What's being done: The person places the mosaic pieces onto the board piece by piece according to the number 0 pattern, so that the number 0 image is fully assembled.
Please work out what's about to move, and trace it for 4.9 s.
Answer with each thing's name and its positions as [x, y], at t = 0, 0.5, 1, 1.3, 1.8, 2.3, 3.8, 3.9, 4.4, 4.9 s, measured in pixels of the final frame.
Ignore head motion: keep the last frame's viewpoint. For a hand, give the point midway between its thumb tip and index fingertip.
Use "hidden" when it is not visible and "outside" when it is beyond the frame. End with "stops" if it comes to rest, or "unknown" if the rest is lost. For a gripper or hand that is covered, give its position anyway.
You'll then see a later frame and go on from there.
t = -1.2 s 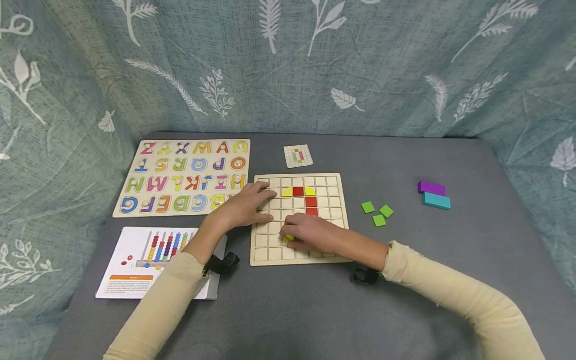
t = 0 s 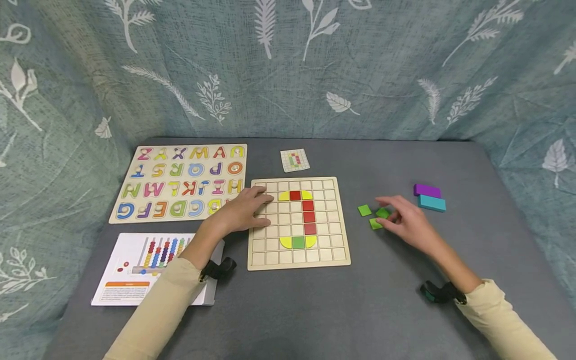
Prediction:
green square mosaic tile: [383, 213] [383, 213] [383, 213] [383, 213] [383, 215] [383, 215] [284, 208] stops
right hand: [363, 211] [367, 211] [365, 208] [366, 211] [366, 217] [365, 217] [268, 211] stops

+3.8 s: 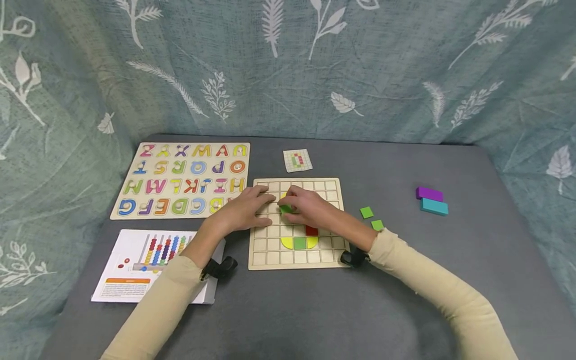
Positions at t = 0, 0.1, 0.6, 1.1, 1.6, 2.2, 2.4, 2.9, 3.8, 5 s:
right hand: [270, 210] [271, 210] [270, 207] [270, 209] [273, 212] [349, 224] [357, 225] [360, 225] [359, 223] [359, 229]

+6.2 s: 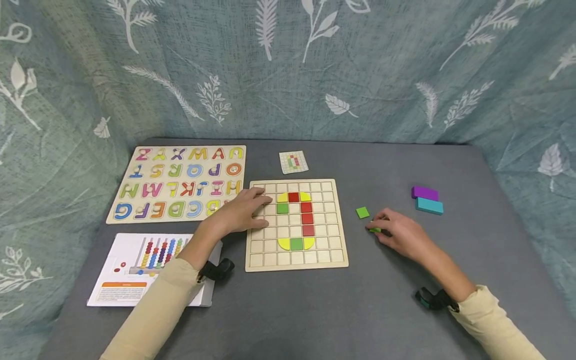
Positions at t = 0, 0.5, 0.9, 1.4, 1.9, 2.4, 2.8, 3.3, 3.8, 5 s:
green square mosaic tile: [374, 229] [359, 223] [349, 223] [295, 223] [285, 223] stops
right hand: [358, 229] [344, 226] [334, 227] [284, 227] [274, 224] [273, 224] [271, 224] [270, 224] [270, 225] [279, 223]

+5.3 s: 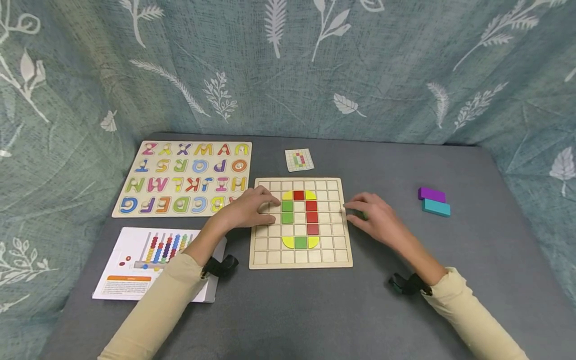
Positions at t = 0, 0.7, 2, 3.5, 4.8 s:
right hand: [332, 213] [351, 214] [349, 216] [348, 216] [337, 216]

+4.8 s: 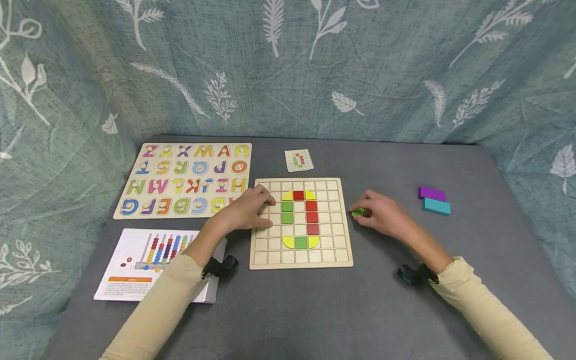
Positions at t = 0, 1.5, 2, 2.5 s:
green square mosaic tile: [357, 212] [288, 231] stops
right hand: [337, 215] [274, 232] [280, 231] [279, 233]

